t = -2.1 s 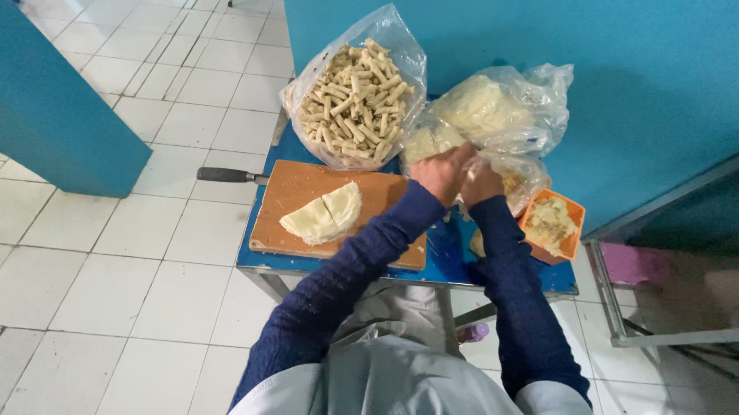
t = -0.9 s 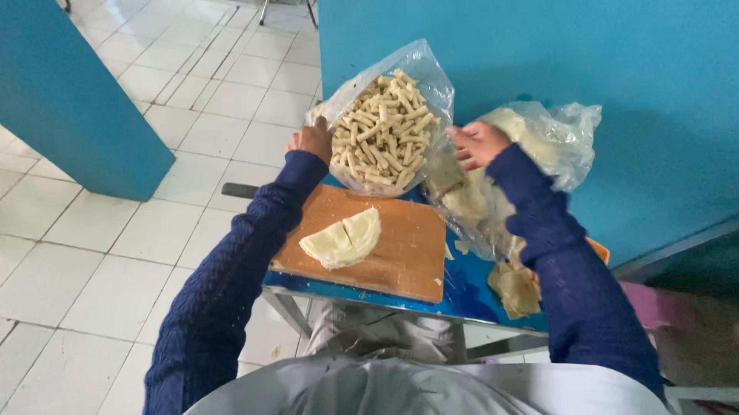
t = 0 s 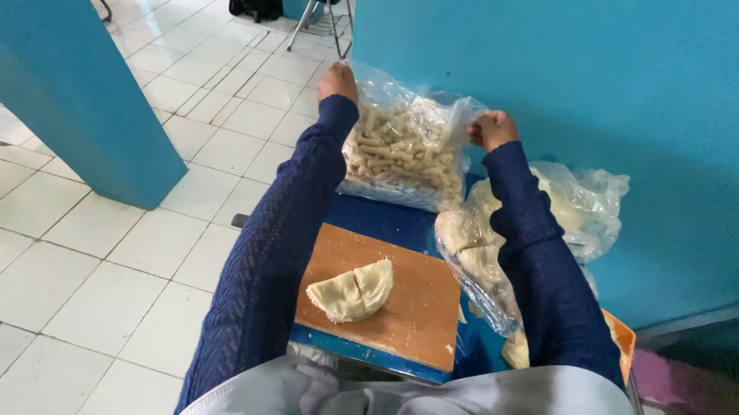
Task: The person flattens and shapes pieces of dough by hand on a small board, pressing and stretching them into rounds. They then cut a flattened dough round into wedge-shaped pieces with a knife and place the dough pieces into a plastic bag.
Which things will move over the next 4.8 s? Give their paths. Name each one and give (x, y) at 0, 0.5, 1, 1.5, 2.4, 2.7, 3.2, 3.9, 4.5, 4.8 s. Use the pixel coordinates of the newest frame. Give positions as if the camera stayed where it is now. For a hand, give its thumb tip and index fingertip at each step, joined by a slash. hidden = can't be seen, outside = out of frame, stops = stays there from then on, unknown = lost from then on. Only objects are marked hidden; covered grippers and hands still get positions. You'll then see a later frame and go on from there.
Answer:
clear bag of rolled dough sticks: (404, 144) (400, 145) (394, 147) (398, 151) (398, 136) (406, 139) (406, 150) (404, 162) stops
left hand: (348, 50)/(346, 60) (361, 77)/(351, 87) (361, 90)/(352, 102) (379, 94)/(346, 91) (343, 53)/(343, 62) (357, 77)/(350, 82) (361, 105)/(356, 111) (353, 188)/(334, 137) (345, 271)/(331, 245) (341, 279)/(329, 263)
right hand: (477, 98)/(481, 101) (395, 162)/(391, 121) (402, 186)/(395, 155) (405, 196)/(405, 167) (477, 87)/(467, 89) (468, 117)/(472, 111) (465, 136)/(466, 125) (432, 219)/(440, 192) (394, 268)/(391, 251) (378, 265)/(382, 245)

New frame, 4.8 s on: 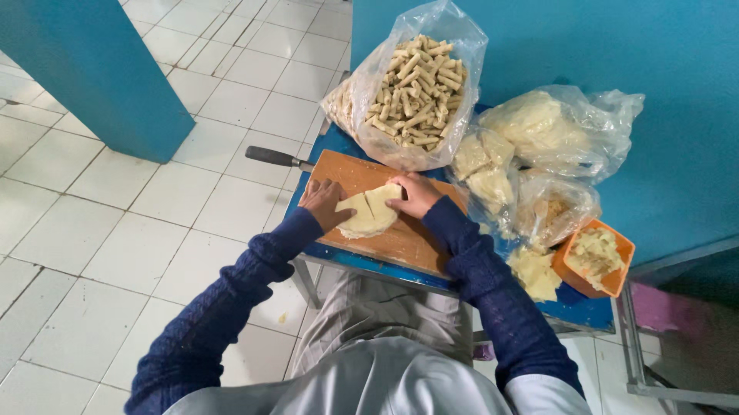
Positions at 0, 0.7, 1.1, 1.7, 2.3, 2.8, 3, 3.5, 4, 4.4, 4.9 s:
cut stack of dough wedges: (368, 212) (397, 223) (519, 263) (511, 211) (504, 171) (499, 168) stops
left hand: (353, 214)/(341, 200) (380, 220)/(371, 196) (483, 237)/(485, 220) (523, 206)/(544, 195) (526, 223)/(546, 196) (489, 234)/(506, 210) (476, 216)/(495, 200) (477, 224)/(486, 203) (473, 218)/(479, 196) (472, 222)/(476, 202) (473, 221)/(482, 198)
right hand: (388, 202)/(391, 183) (416, 219)/(425, 202) (535, 264)/(550, 246) (519, 193)/(513, 185) (509, 190)/(501, 159) (540, 241)/(529, 229) (575, 184)/(562, 179) (555, 147)/(554, 147) (559, 143)/(568, 150) (559, 136)/(566, 144) (546, 134)/(549, 149)

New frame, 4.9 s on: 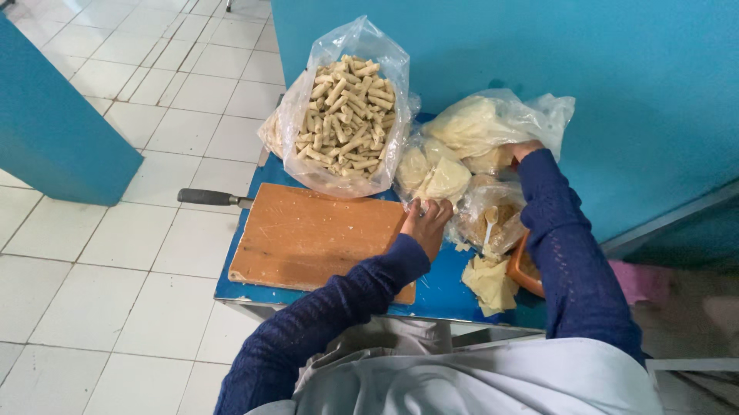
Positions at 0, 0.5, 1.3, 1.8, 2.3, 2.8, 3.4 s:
large clear bag of dough sheets: (494, 127) (487, 127) (485, 121) (485, 124) (489, 119) (489, 122) (470, 129)
folded stack of dough rounds: hidden hidden hidden hidden (471, 125) (480, 117) (512, 135)
left hand: (434, 230)/(440, 206) (435, 229)/(435, 211) (436, 230)/(441, 206) (437, 231)/(440, 210) (442, 229)/(441, 219) (500, 177)/(494, 148) (455, 161)/(452, 157)
right hand: (494, 133)/(499, 147) (491, 149)/(483, 134) (477, 125)/(481, 115) (478, 118)/(478, 116) (488, 108)/(489, 109) (488, 104)/(487, 114) (524, 119)/(517, 113)

